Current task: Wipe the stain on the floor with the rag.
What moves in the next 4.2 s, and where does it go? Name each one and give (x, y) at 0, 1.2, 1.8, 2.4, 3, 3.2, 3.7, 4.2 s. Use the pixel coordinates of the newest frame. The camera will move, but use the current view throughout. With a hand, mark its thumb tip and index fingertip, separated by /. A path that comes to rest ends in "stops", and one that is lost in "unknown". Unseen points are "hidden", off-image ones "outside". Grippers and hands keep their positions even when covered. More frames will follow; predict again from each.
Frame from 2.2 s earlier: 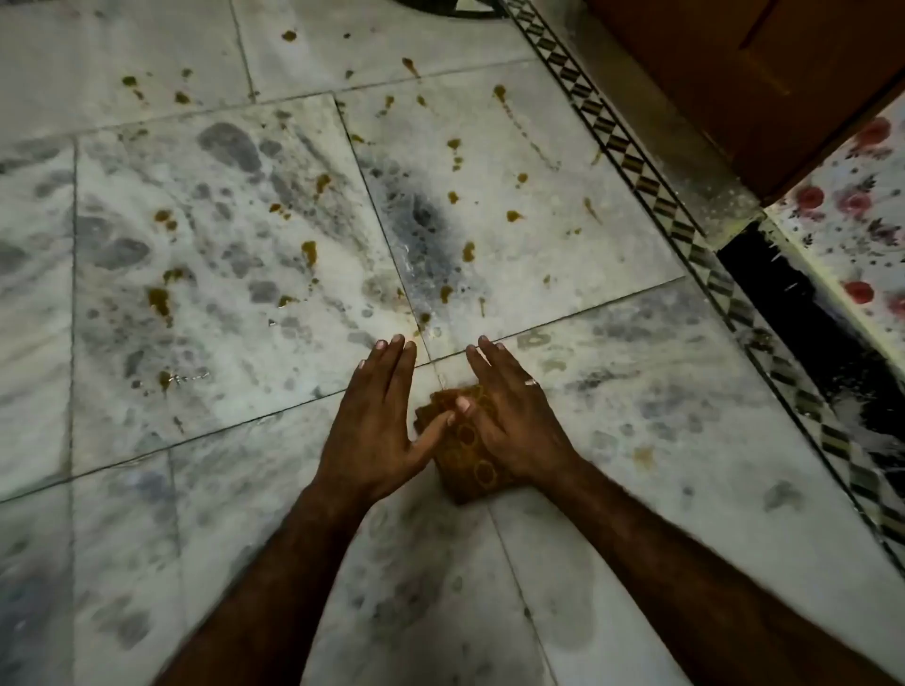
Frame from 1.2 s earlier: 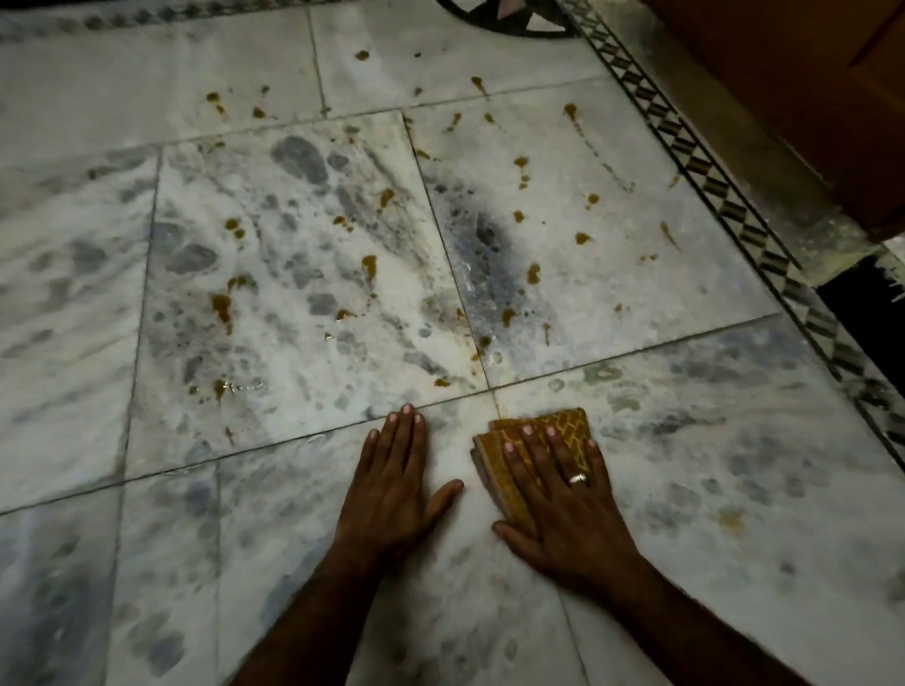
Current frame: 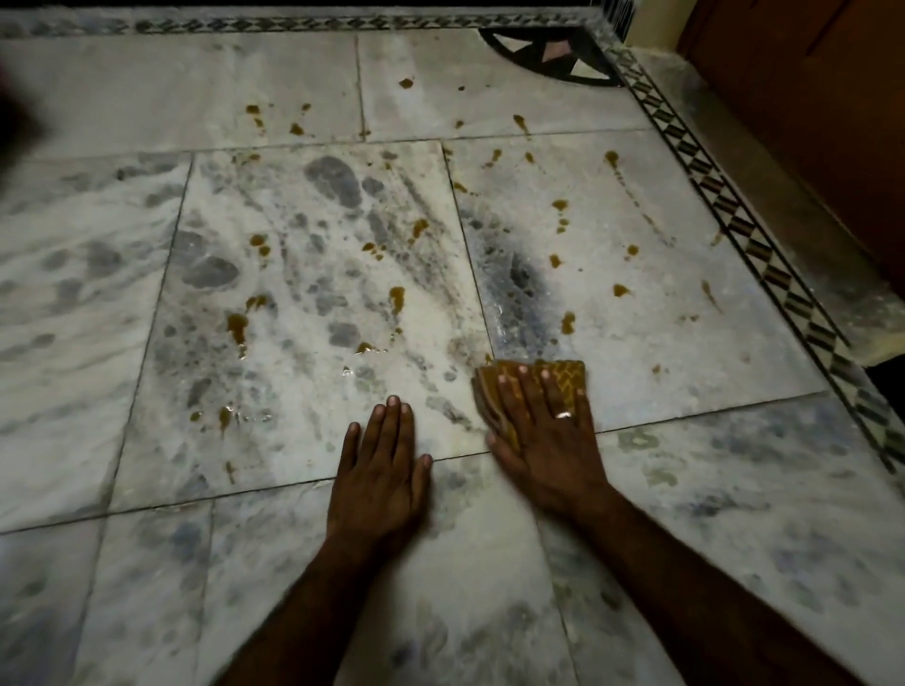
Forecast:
mustard yellow patterned rag: (532, 406) (517, 365) (604, 403) (608, 375) (643, 346) (557, 290) (583, 309) (667, 271)
left hand: (420, 457)/(401, 411) (450, 402)/(437, 361) (452, 402)/(438, 366) (462, 394)/(439, 359) (492, 354)/(471, 321) (487, 347)/(472, 314) (504, 334)/(480, 313) (510, 327)/(480, 305)
right hand: (495, 434)/(508, 378) (493, 413)/(491, 351) (576, 427)/(594, 387) (573, 409)/(580, 362) (610, 381)/(621, 332) (520, 327)/(526, 281) (546, 351)/(549, 301) (621, 298)/(637, 265)

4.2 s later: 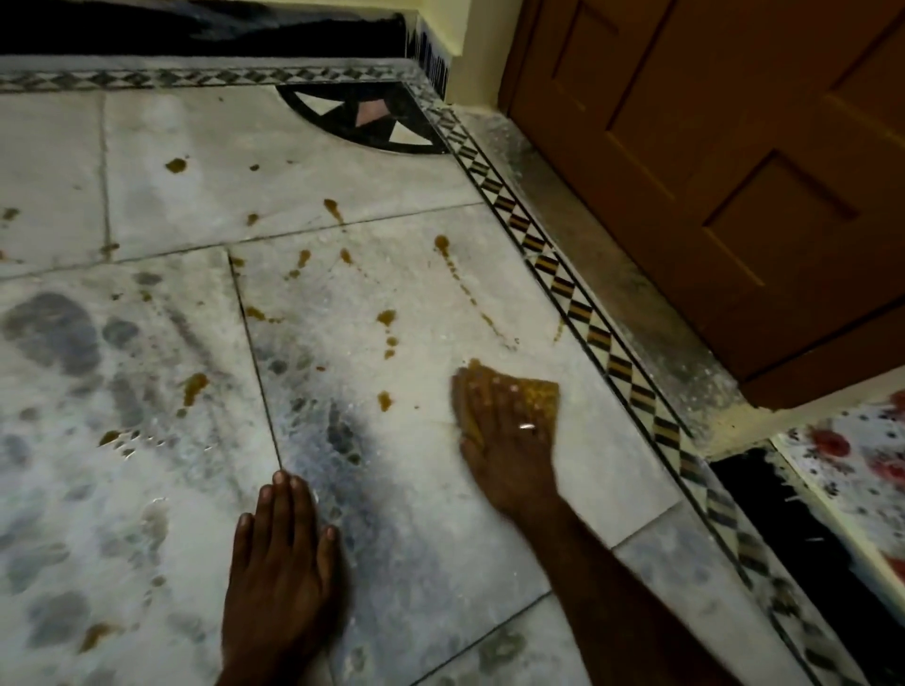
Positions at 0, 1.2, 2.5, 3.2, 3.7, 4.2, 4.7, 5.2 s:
mustard yellow patterned rag: (506, 412) (461, 385) (474, 375) (590, 348) (517, 331) (494, 279) (401, 270) (381, 357)
left hand: (327, 528)/(290, 488) (371, 452)/(346, 408) (406, 394)/(385, 367) (403, 397)/(375, 360) (409, 378)/(380, 349) (410, 357)/(371, 320) (397, 357)/(367, 318) (376, 412)/(346, 368)
right hand: (465, 439)/(479, 389) (425, 415)/(433, 364) (451, 409)/(453, 358) (565, 360)/(577, 333) (503, 354)/(503, 314) (471, 302)/(481, 267) (384, 298)/(377, 267) (374, 413)/(352, 344)

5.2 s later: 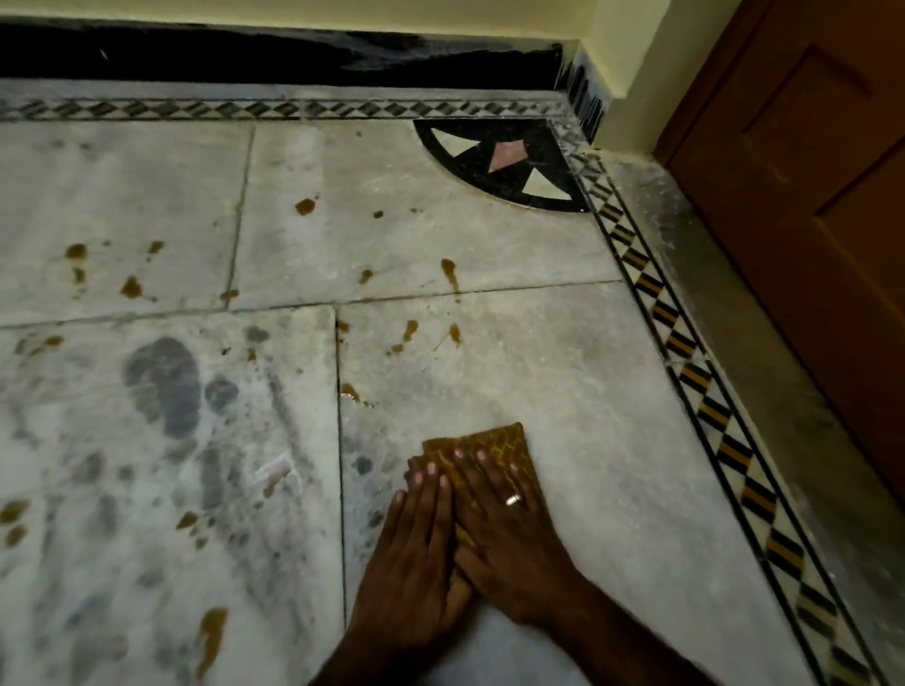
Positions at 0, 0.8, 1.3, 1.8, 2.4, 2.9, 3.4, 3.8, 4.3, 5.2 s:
mustard yellow patterned rag: (478, 481) (431, 561) (384, 560) (389, 543) (369, 568) (290, 629) (256, 684) outside outside outside
left hand: (461, 554)/(437, 486) (353, 657)/(335, 577) (332, 662)/(302, 591) (335, 657)/(302, 589) outside/(276, 632) outside outside outside outside outside
right hand: (458, 548)/(448, 463) (432, 644)/(396, 567) (388, 631)/(348, 562) (386, 607)/(359, 536) (347, 631)/(349, 553) outside/(259, 613) outside/(208, 684) outside outside outside

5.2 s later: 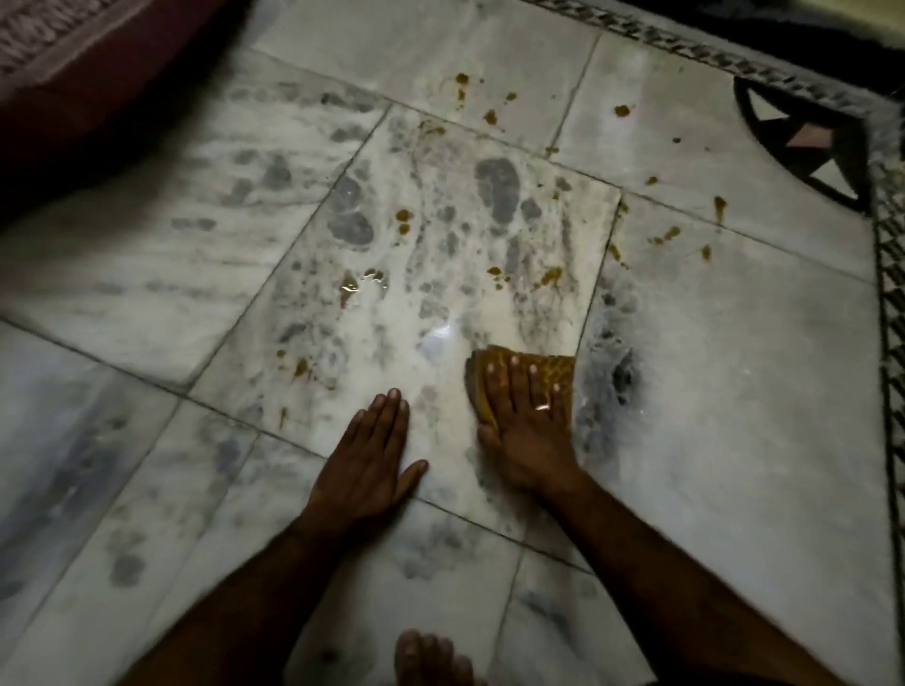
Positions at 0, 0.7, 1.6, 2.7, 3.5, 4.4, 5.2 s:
mustard yellow patterned rag: (522, 390) (440, 418) (315, 382) (251, 355) (369, 371) (306, 265) (433, 330)
left hand: (420, 459)/(398, 405) (390, 479)/(378, 425) (271, 432)/(241, 386) (225, 383)/(191, 343) (261, 346)/(240, 314) (282, 298)/(259, 272) (363, 325)/(344, 290)
right hand: (483, 426)/(494, 368) (429, 468)/(416, 405) (299, 432)/(286, 371) (237, 406)/(215, 368) (365, 425)/(342, 369) (289, 301)/(281, 258) (427, 383)/(411, 328)

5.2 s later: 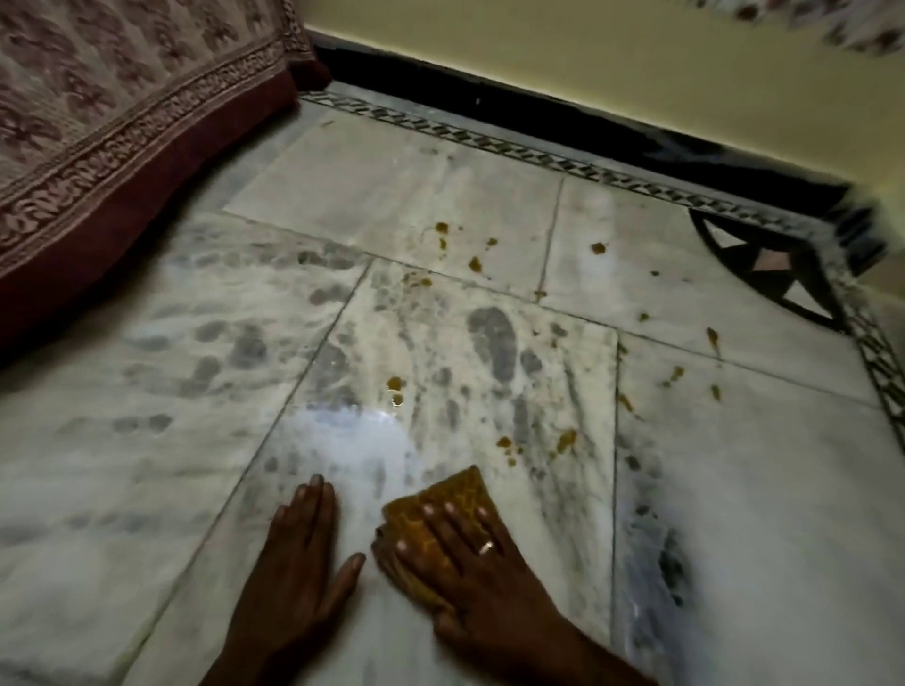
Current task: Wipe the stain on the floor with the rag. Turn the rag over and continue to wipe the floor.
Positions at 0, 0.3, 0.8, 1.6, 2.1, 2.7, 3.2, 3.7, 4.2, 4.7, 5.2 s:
mustard yellow patterned rag: (440, 533) (553, 531) (530, 591) (607, 571) (635, 533) (671, 558) (652, 591) (638, 565) (636, 563) (635, 585) (566, 565)
left hand: (355, 549)/(326, 492) (437, 568)/(411, 501) (492, 611)/(481, 557) (580, 542)/(566, 515) (595, 477)/(591, 477) (673, 599)/(646, 499) (652, 558)/(638, 495) (631, 539)/(560, 443) (594, 552)/(598, 498) (605, 525)/(595, 522) (586, 594)/(515, 469)
right hand: (439, 612)/(413, 535) (527, 595)/(524, 512) (532, 669)/(513, 593) (615, 514)/(603, 510) (675, 472)/(652, 461) (741, 444)/(715, 446) (720, 501)/(666, 472) (671, 582)/(661, 496) (655, 547)/(668, 503) (680, 536)/(658, 506) (596, 556)/(612, 500)

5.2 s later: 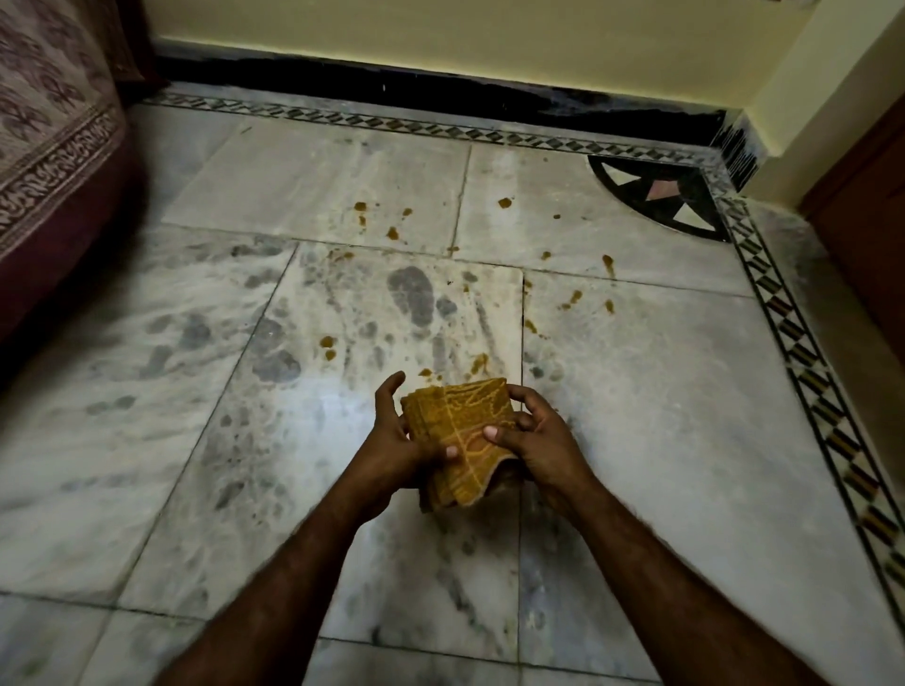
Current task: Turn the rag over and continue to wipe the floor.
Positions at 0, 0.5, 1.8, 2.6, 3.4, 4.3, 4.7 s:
mustard yellow patterned rag: (458, 440) (467, 453) (471, 418) (462, 381) (451, 399) (427, 416) (411, 348)
left hand: (464, 450)/(411, 375) (452, 467)/(447, 410) (399, 422)/(383, 388) (393, 421)/(383, 384) (393, 423)/(384, 388) (369, 426)/(353, 390) (336, 399)/(314, 366)
right hand: (486, 432)/(497, 390) (478, 449)/(495, 411) (446, 420)/(466, 386) (435, 388)/(448, 350) (429, 409)/(440, 379) (407, 432)/(413, 392) (385, 355)/(406, 327)

